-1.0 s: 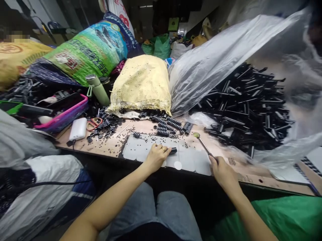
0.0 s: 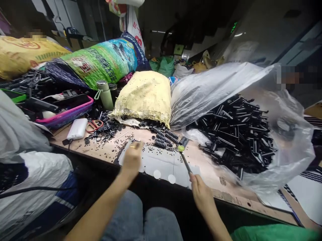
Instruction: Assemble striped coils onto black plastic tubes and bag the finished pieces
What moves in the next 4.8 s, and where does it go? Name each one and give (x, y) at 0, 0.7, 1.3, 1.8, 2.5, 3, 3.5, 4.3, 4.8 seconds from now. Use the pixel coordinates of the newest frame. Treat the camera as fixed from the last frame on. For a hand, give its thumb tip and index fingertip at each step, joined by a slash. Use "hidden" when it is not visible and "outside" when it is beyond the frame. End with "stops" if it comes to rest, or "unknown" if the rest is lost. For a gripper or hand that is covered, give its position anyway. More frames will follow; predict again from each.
small mallet with yellow-green head: (188, 169) (204, 171) (218, 178) (218, 178) (218, 178) (218, 178) (218, 178) (212, 181) (197, 187)
striped coil: hidden hidden (159, 150) (164, 151) (165, 159) (170, 169) (173, 174) (175, 168) (171, 170)
black plastic tube: hidden hidden (198, 143) (169, 162) (171, 165) (175, 171) (176, 174) (179, 169) (171, 170)
left hand: (136, 150)/(142, 144) (143, 124)/(144, 123) (167, 152)/(166, 151) (172, 151)/(169, 152) (174, 160)/(169, 160) (175, 156)/(177, 158) (181, 160)/(182, 166) (169, 168)/(180, 166) (185, 188)/(184, 168)
right hand: (192, 176)/(190, 183) (206, 171)/(208, 171) (198, 142)/(201, 140) (170, 161)/(174, 151) (166, 179)/(172, 150) (167, 190)/(182, 155) (171, 188)/(182, 159) (213, 188)/(207, 191) (197, 195)/(191, 196)

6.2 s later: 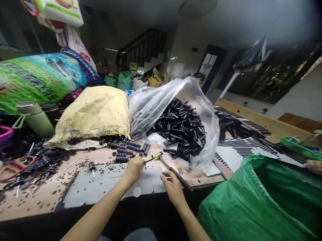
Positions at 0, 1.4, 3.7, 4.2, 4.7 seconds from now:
black plastic tube: hidden (157, 173) (144, 176) (137, 176) (136, 176)
right hand: (163, 175)/(161, 172) (149, 188)/(158, 162) (142, 187)/(146, 163) (137, 187)/(137, 165) (134, 184)/(136, 165)

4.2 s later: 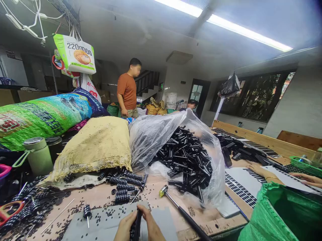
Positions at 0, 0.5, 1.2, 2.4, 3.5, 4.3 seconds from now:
small mallet with yellow-green head: (184, 213) (184, 213) (184, 213) (180, 211) outside (144, 218)
striped coil: (133, 228) (133, 225) (127, 228) (131, 232) hidden hidden
black plastic tube: (138, 225) (137, 224) (130, 227) (135, 229) hidden hidden
left hand: (139, 210)/(142, 215) (138, 208)/(140, 212) (132, 206)/(134, 216) (125, 232)/(135, 222) outside/(138, 219) outside/(58, 224)
right hand: outside/(137, 207) (135, 238)/(136, 207) (131, 240)/(130, 208) (176, 204)/(176, 207) outside (142, 217)/(146, 229)

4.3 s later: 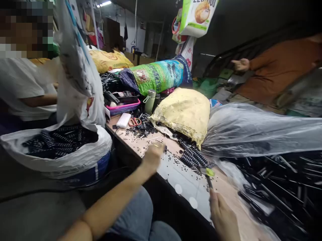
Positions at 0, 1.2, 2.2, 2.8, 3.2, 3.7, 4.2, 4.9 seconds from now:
small mallet with yellow-green head: (213, 195) (242, 237) (242, 237) (242, 237) (242, 237) (242, 237) (242, 237) (239, 231)
striped coil: hidden (183, 156) (189, 173) (176, 164) (183, 169) (186, 180) (190, 187) (189, 184)
black plastic tube: hidden hidden (193, 189) (189, 182) (188, 179) (197, 187) (194, 188) (192, 184)
left hand: (158, 149)/(162, 145) (178, 157)/(179, 156) (203, 178)/(194, 178) (187, 166)/(180, 166) (195, 177)/(186, 176) (197, 170)/(198, 171) (200, 175)/(201, 181) (185, 182)/(195, 184)
right hand: (211, 193)/(208, 202) (254, 181)/(255, 179) (195, 190)/(198, 182) (185, 184)/(185, 180) (184, 189)/(193, 174) (189, 203)/(207, 175) (184, 202)/(203, 176) (224, 214)/(230, 215)

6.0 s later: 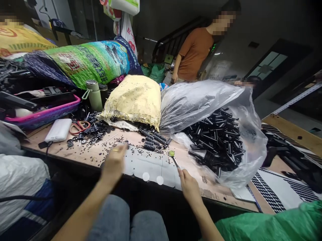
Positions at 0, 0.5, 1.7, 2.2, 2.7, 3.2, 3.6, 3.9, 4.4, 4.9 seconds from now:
small mallet with yellow-green head: (180, 171) (192, 177) (195, 180) stops
striped coil: hidden hidden (153, 156) (148, 160) (149, 158) (121, 155) (114, 157) (106, 156) (88, 152) (97, 150)
left hand: (120, 154)/(127, 145) (109, 134)/(111, 129) (150, 159)/(158, 154) (150, 163)/(155, 159) (150, 160)/(152, 152) (127, 152)/(128, 150) (120, 153)/(122, 149) (111, 153)/(113, 146) (94, 148)/(97, 149) (100, 147)/(102, 142)
right hand: (179, 170)/(179, 177) (191, 175)/(195, 180) (177, 164)/(177, 157) (152, 170)/(150, 170) (160, 150)/(156, 148) (133, 143)/(133, 141) (121, 150)/(121, 147) (113, 151)/(109, 149) (106, 132)/(103, 134) (100, 139)/(102, 142)

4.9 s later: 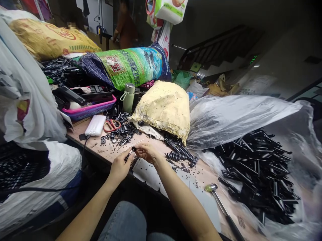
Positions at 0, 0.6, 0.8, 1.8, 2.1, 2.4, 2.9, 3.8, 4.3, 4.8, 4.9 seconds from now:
small mallet with yellow-green head: (226, 214) (226, 214) (226, 214) (226, 214) (226, 214) (226, 214) (226, 214) (210, 220) (203, 205) (222, 207) (225, 207)
striped coil: (129, 156) (126, 154) (132, 156) (180, 178) (187, 180) (187, 192) (185, 194) (184, 190) (183, 182) hidden hidden
black plastic tube: hidden hidden hidden (230, 181) (195, 190) (196, 198) (189, 195) (188, 191) (185, 183) hidden hidden
left hand: (133, 154)/(133, 148) (132, 152)/(131, 149) (137, 154)/(137, 148) (187, 181)/(183, 171) (200, 186)/(192, 184) (194, 179)/(193, 178) (193, 186)/(193, 183) (184, 195)/(190, 188) (181, 186)/(186, 181) (130, 145)/(128, 139) (163, 155)/(163, 152)
right hand: (134, 146)/(135, 149) (139, 134)/(136, 133) (141, 146)/(139, 142) (229, 181)/(225, 179) (196, 190)/(200, 174) (189, 219)/(202, 179) (181, 209)/(192, 180) (221, 229)/(216, 239) (212, 214)/(206, 223) unknown

